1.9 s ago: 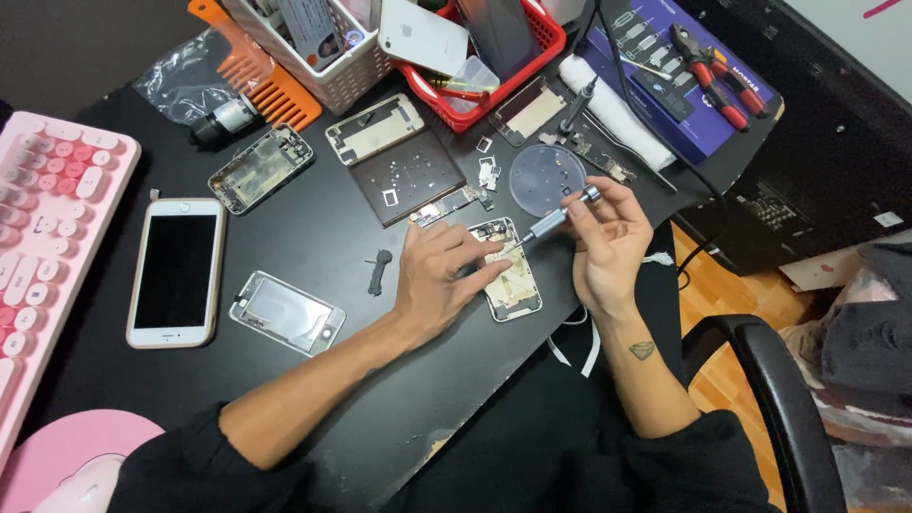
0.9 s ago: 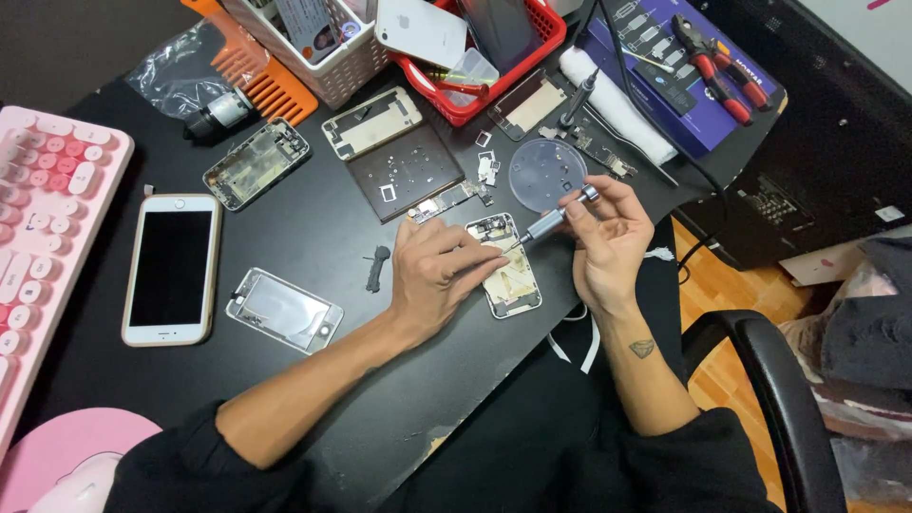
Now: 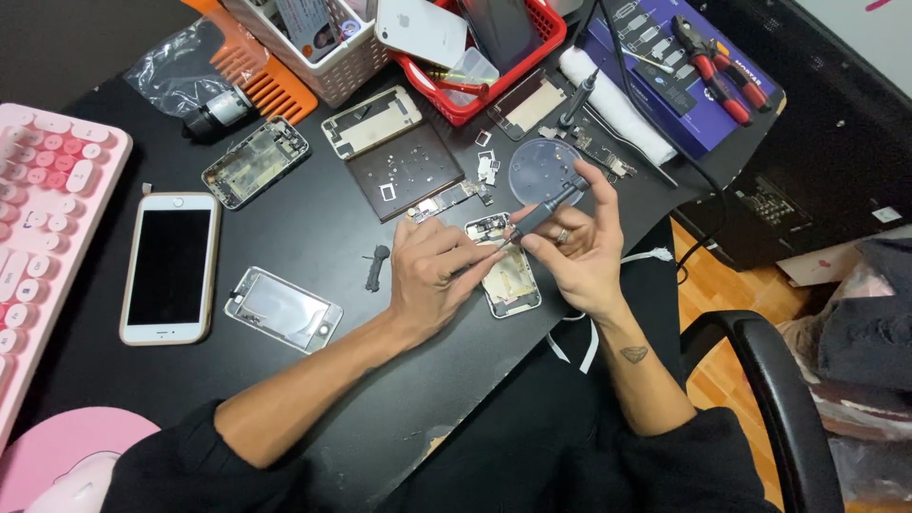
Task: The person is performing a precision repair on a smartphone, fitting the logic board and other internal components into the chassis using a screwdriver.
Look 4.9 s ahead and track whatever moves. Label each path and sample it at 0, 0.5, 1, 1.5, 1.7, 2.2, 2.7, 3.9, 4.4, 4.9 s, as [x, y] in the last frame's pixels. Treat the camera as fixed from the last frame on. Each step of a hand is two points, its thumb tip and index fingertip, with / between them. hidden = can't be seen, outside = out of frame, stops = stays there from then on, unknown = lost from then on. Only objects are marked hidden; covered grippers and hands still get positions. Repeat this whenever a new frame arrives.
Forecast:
silver precision screwdriver: [539, 215] [593, 179] [550, 215] [552, 214] [551, 218] [543, 233] [538, 242] [604, 176] [577, 176] [576, 175]
left hand: [498, 255]/[498, 251] [497, 259]/[492, 230] [501, 257]/[501, 242] [500, 254]/[502, 251] [498, 255]/[501, 252] [497, 255]/[497, 253] [495, 256]/[493, 255] [506, 263]/[496, 234] stops
right hand: [524, 239]/[585, 160] [572, 196]/[645, 137] [535, 233]/[602, 163] [536, 231]/[599, 162] [533, 236]/[600, 166] [525, 247]/[595, 187] [525, 255]/[579, 207] [585, 179]/[643, 142] [569, 177]/[608, 136] [566, 179]/[604, 136]

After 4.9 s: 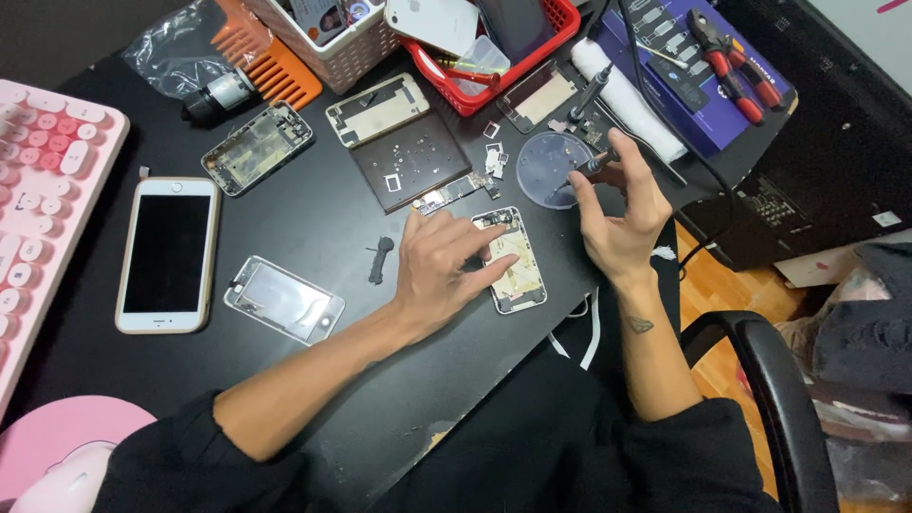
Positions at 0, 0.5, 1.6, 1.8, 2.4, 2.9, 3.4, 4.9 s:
silver precision screwdriver: [587, 170] [587, 168] [561, 214] [561, 214] [561, 216] [561, 216] [588, 203] [575, 282]
left hand: [512, 260]/[503, 233] [512, 262]/[504, 236] [510, 261]/[508, 250] [507, 257]/[510, 251] [505, 256]/[513, 249] [507, 258]/[512, 249] [538, 325]/[510, 211] [530, 342]/[505, 228]
right hand: [576, 173]/[618, 130] [577, 172]/[615, 131] [560, 214]/[604, 167] [559, 214]/[605, 167] [557, 217]/[606, 170] [557, 217]/[606, 170] [593, 197]/[632, 160] [561, 295]/[600, 244]

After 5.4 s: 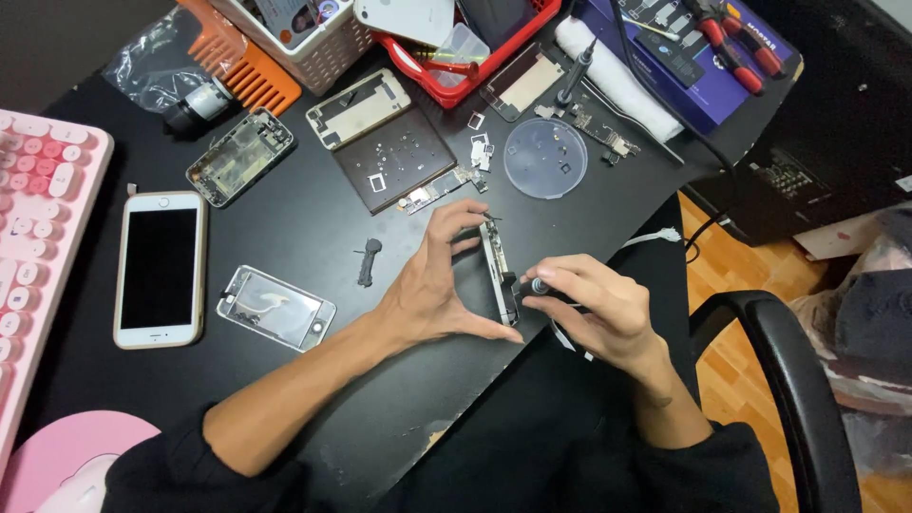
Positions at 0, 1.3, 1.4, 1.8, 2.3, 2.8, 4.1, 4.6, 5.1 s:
right hand: [528, 301]/[533, 268] [526, 300]/[516, 277] [531, 300]/[510, 282] [524, 301]/[502, 288] [523, 302]/[508, 290] [526, 301]/[508, 289] [525, 296]/[513, 284] [541, 296]/[521, 290] [530, 296]/[521, 282]

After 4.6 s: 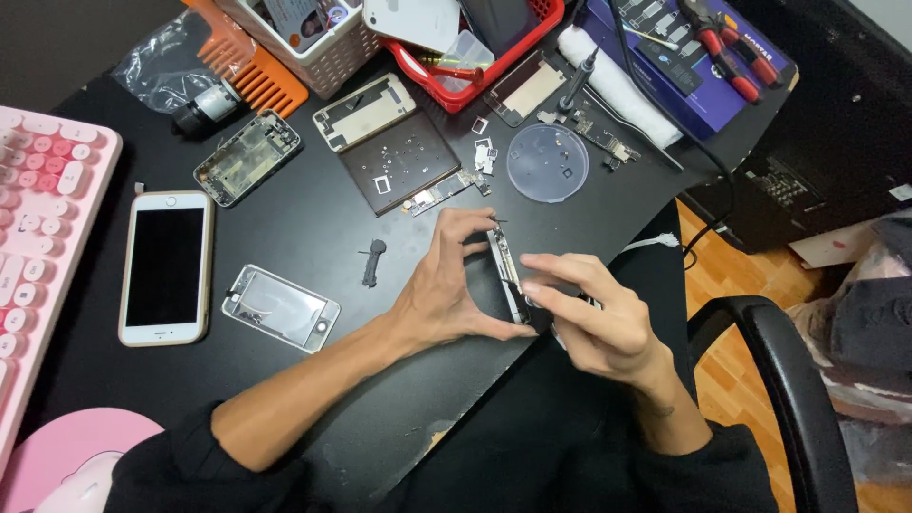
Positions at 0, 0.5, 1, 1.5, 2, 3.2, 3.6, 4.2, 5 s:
silver precision screwdriver: [530, 296] [527, 294] [527, 293] [522, 295] [520, 296] hidden [581, 251] [627, 220] [493, 252]
left hand: [533, 339]/[494, 222] [532, 339]/[494, 222] [533, 339]/[493, 221] [534, 338]/[493, 223] [532, 338]/[492, 223] [528, 337]/[489, 224] [517, 343]/[486, 235] [515, 345]/[487, 223] [496, 250]/[497, 236]
right hand: [545, 296]/[526, 290] [533, 296]/[526, 281] [540, 298]/[528, 274] [536, 297]/[513, 277] [533, 298]/[514, 281] [534, 304]/[519, 288] [605, 239]/[636, 228] [651, 217]/[632, 219] [522, 278]/[523, 250]

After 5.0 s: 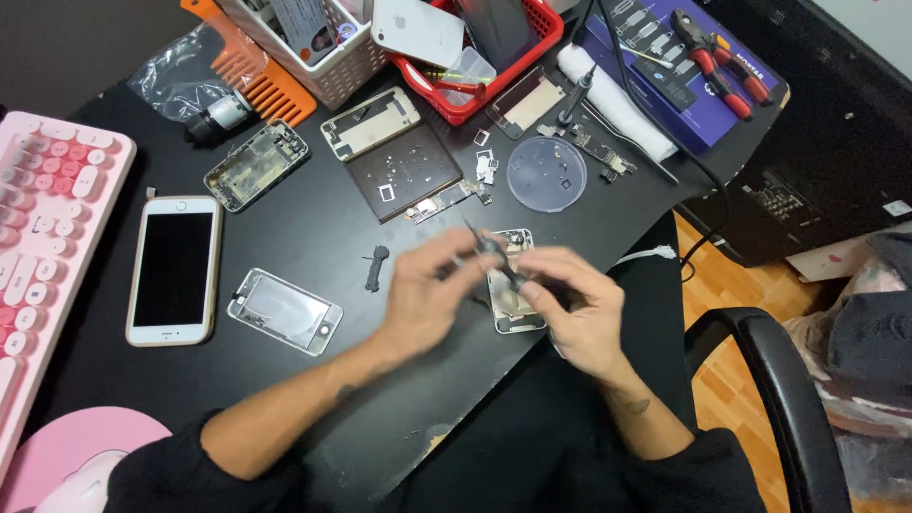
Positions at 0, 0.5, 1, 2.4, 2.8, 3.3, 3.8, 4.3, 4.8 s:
silver precision screwdriver: [494, 255] [342, 181] [347, 201] stops
left hand: [497, 253]/[498, 240] [355, 175]/[330, 173] [367, 200]/[334, 194] [424, 226]/[431, 216] [400, 211]/[414, 209] [395, 214]/[411, 211] [391, 231]/[400, 219] [468, 259]/[461, 236] [498, 276]/[497, 265]

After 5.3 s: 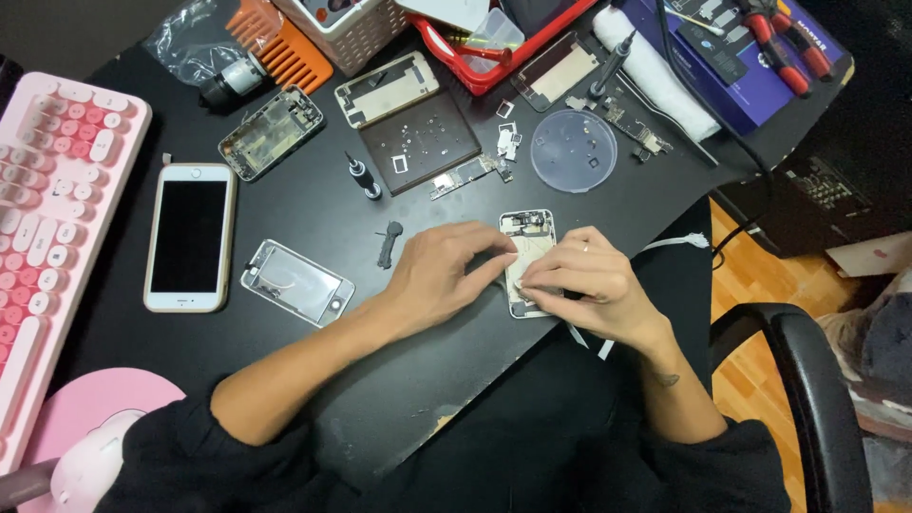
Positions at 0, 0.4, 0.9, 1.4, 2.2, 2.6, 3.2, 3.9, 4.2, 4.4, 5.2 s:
open white smartphone chassis: [532, 264] [530, 264] [530, 264] [532, 265] [531, 263] [530, 267] [522, 275] [540, 280] stops
left hand: [509, 262]/[515, 252] [513, 322]/[505, 263] [514, 322]/[501, 266] [514, 321]/[502, 267] [519, 322]/[509, 298] [514, 326]/[508, 277] [488, 330]/[495, 244] [515, 283]/[502, 243] [515, 280]/[499, 245] [514, 285]/[497, 254] [506, 291]/[510, 265]
right hand: [524, 286]/[524, 291] [522, 293]/[522, 296] [519, 297]/[521, 302] [522, 307]/[523, 303] [524, 310]/[527, 290] [515, 319]/[523, 289] [519, 301]/[525, 260] [511, 300]/[529, 260] [510, 303]/[515, 273] stops

